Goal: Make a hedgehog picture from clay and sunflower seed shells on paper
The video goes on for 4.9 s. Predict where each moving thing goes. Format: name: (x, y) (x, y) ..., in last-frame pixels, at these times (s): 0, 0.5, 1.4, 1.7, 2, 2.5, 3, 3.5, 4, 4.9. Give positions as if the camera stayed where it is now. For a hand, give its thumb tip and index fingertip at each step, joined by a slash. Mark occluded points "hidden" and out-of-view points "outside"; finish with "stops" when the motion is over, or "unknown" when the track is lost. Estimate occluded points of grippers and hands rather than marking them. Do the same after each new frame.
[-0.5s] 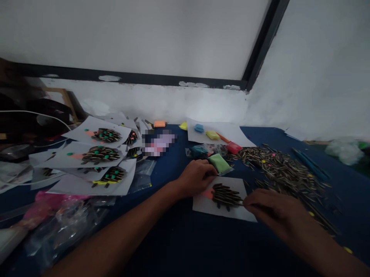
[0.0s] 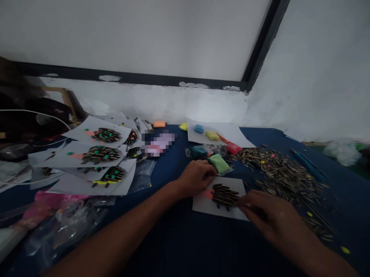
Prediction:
left hand: (213, 177)/(216, 177) (213, 177)/(216, 177) (213, 177)/(216, 178) (213, 177)/(217, 178) (211, 176)/(217, 177) (212, 176)/(217, 178) (212, 177)/(216, 177) (210, 177)/(215, 179) (209, 164)/(214, 165) (203, 165)/(212, 165)
right hand: (243, 204)/(238, 208) (240, 203)/(236, 210) (251, 184)/(254, 194) (239, 176)/(229, 178) (241, 182)/(225, 185) (239, 187)/(222, 190) (242, 178)/(234, 178) (239, 184)/(239, 189) (240, 182)/(239, 187) (224, 168)/(223, 157)

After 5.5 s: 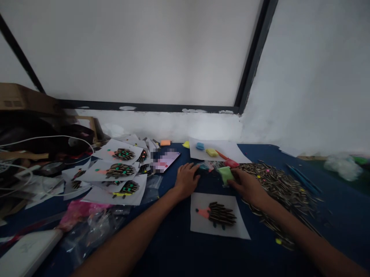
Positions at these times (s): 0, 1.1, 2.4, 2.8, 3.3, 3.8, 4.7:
light green clay packet: (226, 175) (218, 173) stops
dark teal clay packet: (203, 167) (207, 170) (211, 174) (213, 177) stops
left hand: (197, 175)/(200, 166) (206, 177)/(206, 161) (218, 176)/(214, 171) (216, 177)/(217, 169) (218, 173)/(218, 171) (220, 173)/(219, 173) (220, 183)/(218, 175)
right hand: (230, 179)/(228, 173) (224, 177)/(219, 178) (222, 179)/(222, 180) (222, 176)/(223, 183) (221, 178)/(225, 187) (228, 174)/(233, 181) (225, 177)/(231, 180)

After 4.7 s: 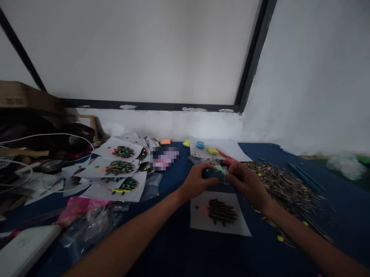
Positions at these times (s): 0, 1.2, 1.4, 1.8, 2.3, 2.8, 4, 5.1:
dark teal clay packet: (214, 174) (212, 173) (213, 175) (213, 180) (213, 180) (213, 180) (206, 175) hidden
left hand: (221, 181)/(218, 172) (220, 177)/(218, 172) (222, 177)/(219, 173) (226, 178)/(219, 178) (226, 179)/(220, 179) (227, 179)/(220, 177) (207, 172)/(207, 163) (223, 174)/(221, 172)
right hand: (225, 174)/(232, 177) (223, 178)/(218, 176) (223, 179)/(219, 176) (224, 179)/(220, 180) (224, 180)/(219, 183) (224, 179)/(220, 182) (225, 171)/(223, 176) (227, 174)/(226, 177)

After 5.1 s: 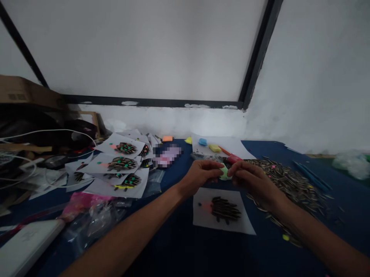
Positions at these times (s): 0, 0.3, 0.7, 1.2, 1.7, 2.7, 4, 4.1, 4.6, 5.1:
left hand: (227, 172)/(225, 170) (225, 163)/(217, 176) (225, 162)/(220, 172) (226, 167)/(227, 175) (225, 160)/(239, 181) (206, 165)/(209, 163) (204, 173)/(204, 168) stops
right hand: (231, 172)/(230, 174) (228, 168)/(230, 176) (228, 166)/(231, 176) (227, 170)/(229, 172) (225, 174)/(228, 171) (231, 173)/(231, 174) (222, 195)/(220, 199) (222, 194)/(220, 199) (223, 195)/(219, 200) (230, 194)/(218, 199)

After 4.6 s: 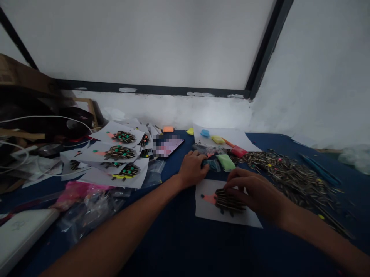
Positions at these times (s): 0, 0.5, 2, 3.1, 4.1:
dark teal clay packet: (213, 165) (213, 165) (213, 165) (222, 161) (225, 164)
left hand: (208, 164)/(208, 159) (208, 164)/(208, 160) (208, 164)/(208, 159) (225, 163)/(223, 157) (235, 162)/(230, 161)
right hand: (229, 187)/(223, 192) (236, 187)/(222, 191) (236, 190)/(225, 194) (238, 164)/(235, 170) (236, 167)/(238, 176)

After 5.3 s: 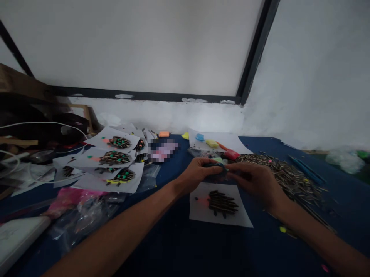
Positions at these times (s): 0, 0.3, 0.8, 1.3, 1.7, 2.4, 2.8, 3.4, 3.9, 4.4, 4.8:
dark teal clay packet: (217, 169) (218, 170) (216, 171) (214, 167) (207, 166) stops
left hand: (229, 168)/(225, 169) (228, 170)/(225, 169) (228, 172)/(223, 171) (225, 168)/(221, 166) (216, 164)/(214, 162) stops
right hand: (229, 173)/(222, 168) (229, 173)/(224, 172) (228, 174)/(226, 175) (237, 164)/(235, 162) (229, 166)/(229, 173) (232, 165)/(235, 174) (230, 171)/(227, 173) (230, 168)/(233, 175) (231, 165)/(238, 175) (232, 173)/(239, 183) (230, 182)/(229, 185)

